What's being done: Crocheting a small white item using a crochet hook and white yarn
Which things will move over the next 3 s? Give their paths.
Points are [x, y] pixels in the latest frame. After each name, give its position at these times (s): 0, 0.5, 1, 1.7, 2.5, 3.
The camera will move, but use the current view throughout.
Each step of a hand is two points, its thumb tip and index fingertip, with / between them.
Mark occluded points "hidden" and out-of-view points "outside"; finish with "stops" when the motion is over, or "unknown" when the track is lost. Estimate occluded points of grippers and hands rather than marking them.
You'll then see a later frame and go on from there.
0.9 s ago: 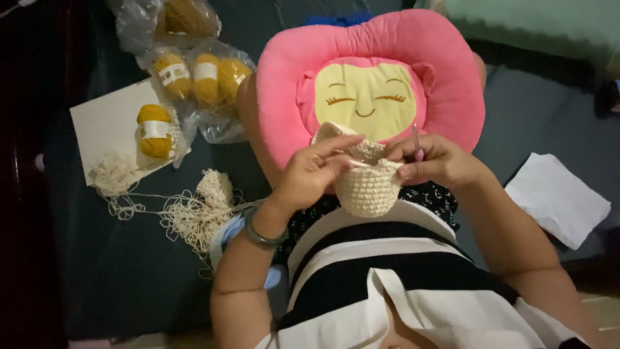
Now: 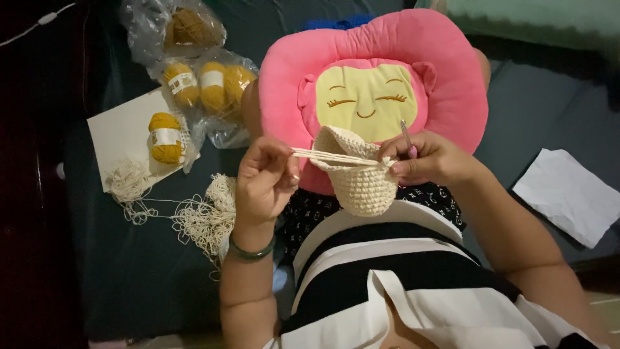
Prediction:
white crocheted piece: [362, 180] [352, 177] [353, 177] [350, 174] [350, 176] [355, 186]
crochet hook with pink handle: [410, 143] [403, 145] [404, 142] [402, 132] [401, 136] [401, 165]
white yarn strand: [315, 155] [328, 136] [307, 134] [285, 140] [294, 140] [277, 162]
left hand: [284, 157]/[288, 152] [321, 151]/[309, 115] [287, 144]/[284, 117] [232, 143]/[240, 136] [291, 143]/[278, 125] [355, 176]/[374, 158]
right hand: [386, 167]/[378, 167] [380, 164]/[370, 159] [377, 160]/[366, 158] [378, 161]/[369, 158] [375, 162]/[369, 160] [379, 184]/[365, 180]

